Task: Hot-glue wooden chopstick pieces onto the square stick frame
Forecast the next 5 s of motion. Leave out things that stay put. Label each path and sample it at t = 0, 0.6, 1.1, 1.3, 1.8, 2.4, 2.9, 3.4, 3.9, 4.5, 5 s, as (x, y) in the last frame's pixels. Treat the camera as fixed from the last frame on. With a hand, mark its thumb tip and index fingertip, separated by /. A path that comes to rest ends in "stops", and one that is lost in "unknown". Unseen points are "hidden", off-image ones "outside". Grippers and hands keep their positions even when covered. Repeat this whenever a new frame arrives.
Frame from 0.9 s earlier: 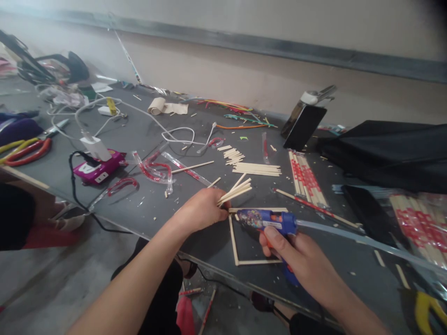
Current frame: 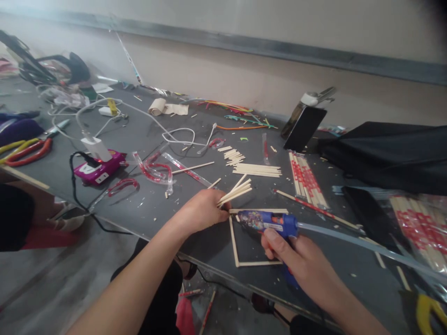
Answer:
blue hot glue gun: (279, 226) (279, 226) (280, 227) (280, 226) (285, 228) (381, 232) (369, 235) (356, 235) (358, 234) (364, 236) (355, 234)
bunch of wooden chopstick pieces: (234, 193) (234, 193) (234, 193) (235, 193) (234, 193) (256, 201) (256, 204) (261, 207) (265, 215) (265, 217) (236, 190)
left hand: (225, 216)/(228, 214) (224, 217)/(228, 214) (224, 216)/(228, 213) (224, 217)/(229, 213) (226, 217)/(228, 213) (243, 216)/(236, 213) (243, 208)/(233, 215) (247, 211)/(236, 218) (248, 219)/(238, 223) (254, 230)/(244, 235) (241, 204)/(230, 211)
right hand: (266, 228)/(266, 251) (264, 228)/(274, 256) (265, 229)/(270, 254) (265, 228)/(272, 254) (269, 230)/(280, 261) (364, 225)/(340, 242) (354, 230)/(339, 253) (341, 233)/(331, 258) (342, 232)/(333, 257) (348, 233)/(336, 259) (340, 231)/(331, 258)

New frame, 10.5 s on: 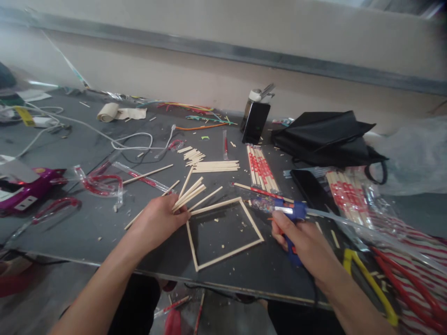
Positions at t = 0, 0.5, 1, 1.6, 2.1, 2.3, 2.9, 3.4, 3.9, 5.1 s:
blue hot glue gun: (288, 210) (288, 210) (292, 211) (231, 224) (216, 220) (216, 219) (216, 220) (216, 221) (221, 221) hidden
bunch of wooden chopstick pieces: (187, 196) (184, 193) (194, 197) (180, 192) (183, 196) (184, 196) (183, 197) (183, 196) (180, 194) (199, 213)
left hand: (189, 213)/(182, 216) (189, 211)/(184, 215) (192, 211)/(186, 216) (182, 208)/(175, 218) (179, 211)/(171, 222) (179, 211)/(171, 223) (178, 211)/(170, 223) (178, 212)/(170, 223) (177, 209)/(168, 220) (191, 222)/(191, 230)
right hand: (273, 212)/(280, 239) (273, 210)/(278, 237) (277, 211)/(279, 236) (222, 229)/(238, 256) (208, 228)/(224, 252) (208, 227)/(224, 252) (207, 227)/(223, 249) (207, 228)/(224, 248) (212, 227)/(220, 249) (241, 206)/(236, 211)

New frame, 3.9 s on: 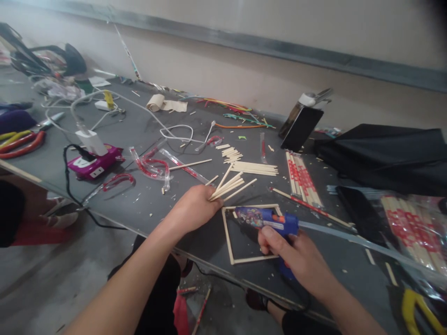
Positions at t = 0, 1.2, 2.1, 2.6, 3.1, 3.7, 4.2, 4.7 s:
blue hot glue gun: (278, 222) hidden hidden hidden hidden hidden (335, 223) (335, 223)
bunch of wooden chopstick pieces: (226, 187) (241, 209) (212, 197) (217, 199) (217, 198) (220, 197) (222, 195) (220, 189)
single wooden chopstick piece: hidden (269, 213) (248, 206) stops
left hand: (222, 201)/(213, 209) (235, 216)/(232, 224) (221, 210)/(218, 216) (225, 211)/(219, 223) (227, 212)/(219, 218) (225, 211)/(217, 219) (222, 206)/(213, 217) (222, 207)/(217, 213)
right hand: (264, 226)/(266, 250) (292, 212)/(284, 215) (282, 208)/(276, 211) (277, 207)/(274, 211) (296, 210)/(289, 210) (287, 204)/(280, 209) (285, 204)/(278, 209) (281, 204)/(278, 210)

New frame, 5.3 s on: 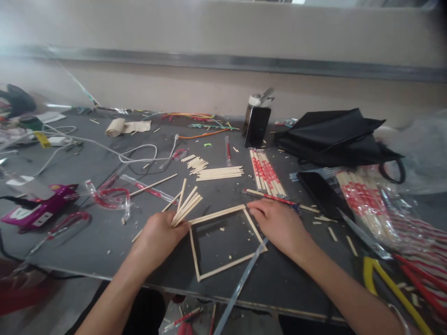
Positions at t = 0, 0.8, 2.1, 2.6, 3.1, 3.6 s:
bunch of wooden chopstick pieces: (185, 207) (197, 209) (194, 205) (199, 201) (221, 202) (224, 200)
square stick frame: (225, 241) (227, 240) (227, 238) (230, 238) (252, 242) (255, 242)
single wooden chopstick piece: (217, 215) (223, 214) (223, 213) (228, 213) (249, 217) (252, 218)
left hand: (186, 225)/(184, 233) (185, 223)/(182, 233) (189, 219)/(184, 231) (196, 216)/(191, 225) (214, 219)/(212, 225) (220, 218)/(219, 224)
right hand: (254, 208)/(246, 211) (253, 211)/(248, 216) (254, 208)/(249, 215) (263, 212)/(259, 220) (284, 218)/(280, 225) (290, 219)/(285, 227)

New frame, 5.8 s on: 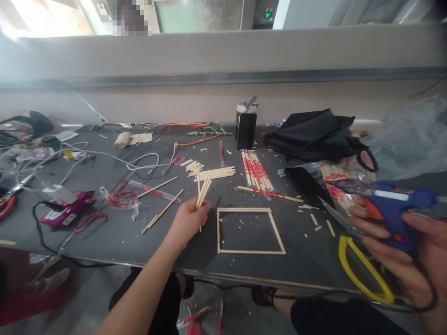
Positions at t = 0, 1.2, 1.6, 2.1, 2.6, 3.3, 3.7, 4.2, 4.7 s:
bunch of wooden chopstick pieces: (203, 195) (210, 203) (206, 198) (209, 200) stops
left hand: (210, 206)/(209, 210) (214, 214)/(217, 218) (206, 210)/(209, 209) (208, 212)/(213, 215) stops

